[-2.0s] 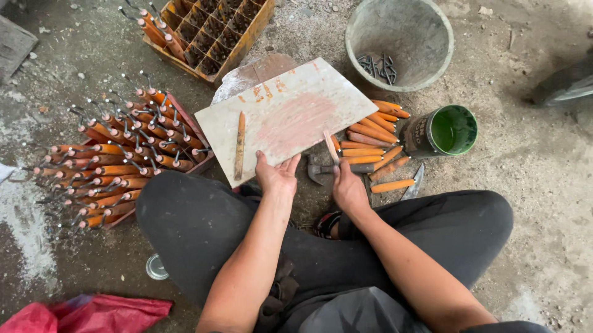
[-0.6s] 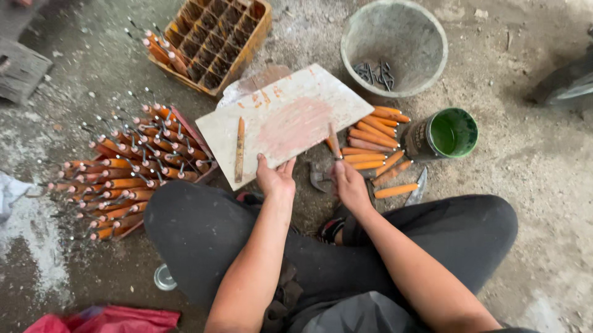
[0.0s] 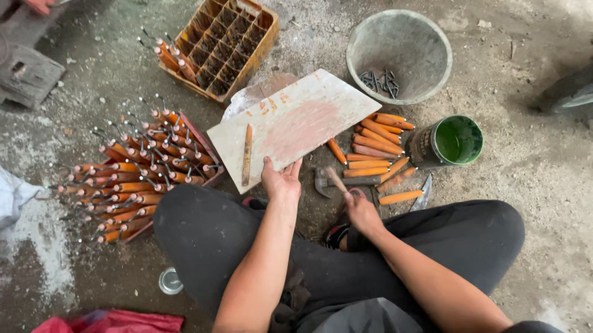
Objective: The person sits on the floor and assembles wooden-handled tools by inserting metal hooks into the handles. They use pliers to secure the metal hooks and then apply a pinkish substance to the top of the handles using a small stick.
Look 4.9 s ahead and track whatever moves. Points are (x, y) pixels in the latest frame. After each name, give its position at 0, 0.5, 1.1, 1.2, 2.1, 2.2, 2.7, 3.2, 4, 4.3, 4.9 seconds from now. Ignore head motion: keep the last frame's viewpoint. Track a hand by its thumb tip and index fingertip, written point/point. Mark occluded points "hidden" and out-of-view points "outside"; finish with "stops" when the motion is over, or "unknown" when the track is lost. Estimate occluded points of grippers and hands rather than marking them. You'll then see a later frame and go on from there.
small wooden spreading stick: (338, 182) (313, 139) (334, 178) (326, 154) (323, 142) (311, 133) (333, 185) (304, 144) (339, 115) (341, 139) (353, 138)
right hand: (345, 190)/(346, 201) (317, 153)/(321, 161) (341, 192)/(346, 197) (338, 168)/(334, 174) (330, 161)/(326, 178) (319, 149)/(317, 164) (339, 193)/(342, 205) (311, 157)/(312, 165) (347, 131)/(345, 141) (347, 158)/(353, 163) (367, 152)/(368, 150)

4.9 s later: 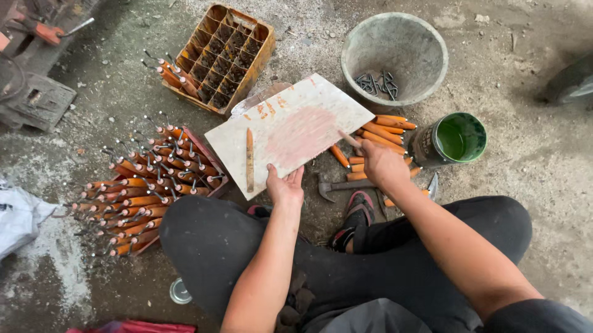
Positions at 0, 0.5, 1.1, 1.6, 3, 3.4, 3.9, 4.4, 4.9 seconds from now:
small wooden spreading stick: (350, 141) (329, 163) (340, 149) (323, 149) (325, 153) (292, 170) (316, 155) (333, 152) (325, 146)
left hand: (268, 165)/(278, 160) (267, 166)/(279, 161) (266, 165)/(277, 161) (261, 164)/(269, 164) (257, 175)/(252, 177) (258, 175)/(255, 176) (256, 175)/(255, 177) (254, 180)/(253, 182) (256, 182)/(254, 183)
right hand: (365, 154)/(365, 152) (348, 178)/(345, 174) (350, 161)/(354, 160) (332, 158)/(336, 160) (330, 162)/(333, 164) (306, 171)/(311, 171) (322, 167)/(323, 169) (334, 167)/(336, 170) (330, 157)/(332, 161)

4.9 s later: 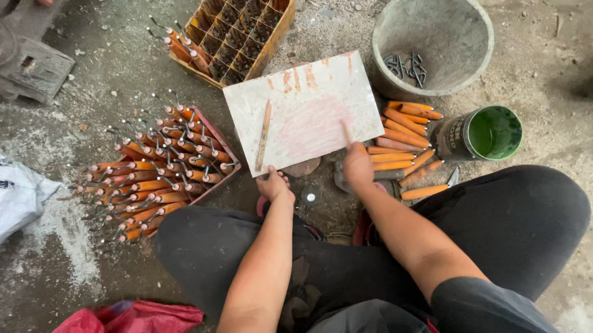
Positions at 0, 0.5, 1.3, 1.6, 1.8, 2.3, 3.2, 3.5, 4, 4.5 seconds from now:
small wooden spreading stick: (347, 133) (348, 131) (327, 129) (305, 137) (321, 132) (341, 124) (299, 141) (322, 120) (329, 132) (312, 147)
right hand: (351, 145)/(352, 150) (355, 143)/(357, 147) (332, 141)/(334, 146) (316, 150)/(317, 160) (329, 141)/(331, 152) (343, 138)/(344, 141) (318, 146)/(320, 145) (328, 132)/(331, 135) (338, 146)/(341, 158) (326, 160)/(333, 164)

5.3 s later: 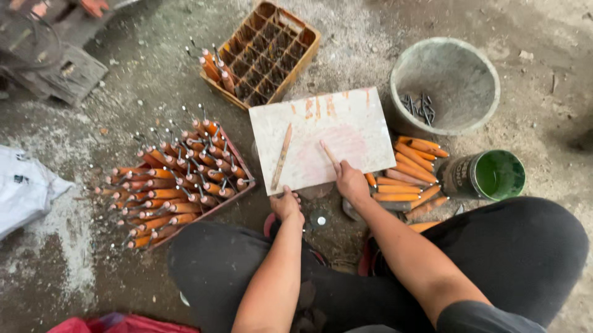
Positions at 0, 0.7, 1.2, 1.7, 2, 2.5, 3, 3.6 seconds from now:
right hand: (336, 164)/(342, 168) (339, 181)/(338, 179) (337, 176)/(347, 172) (343, 190)/(338, 166) (347, 186)/(338, 164) (343, 192)/(337, 167) (340, 192)/(332, 168) (343, 179)/(347, 158)

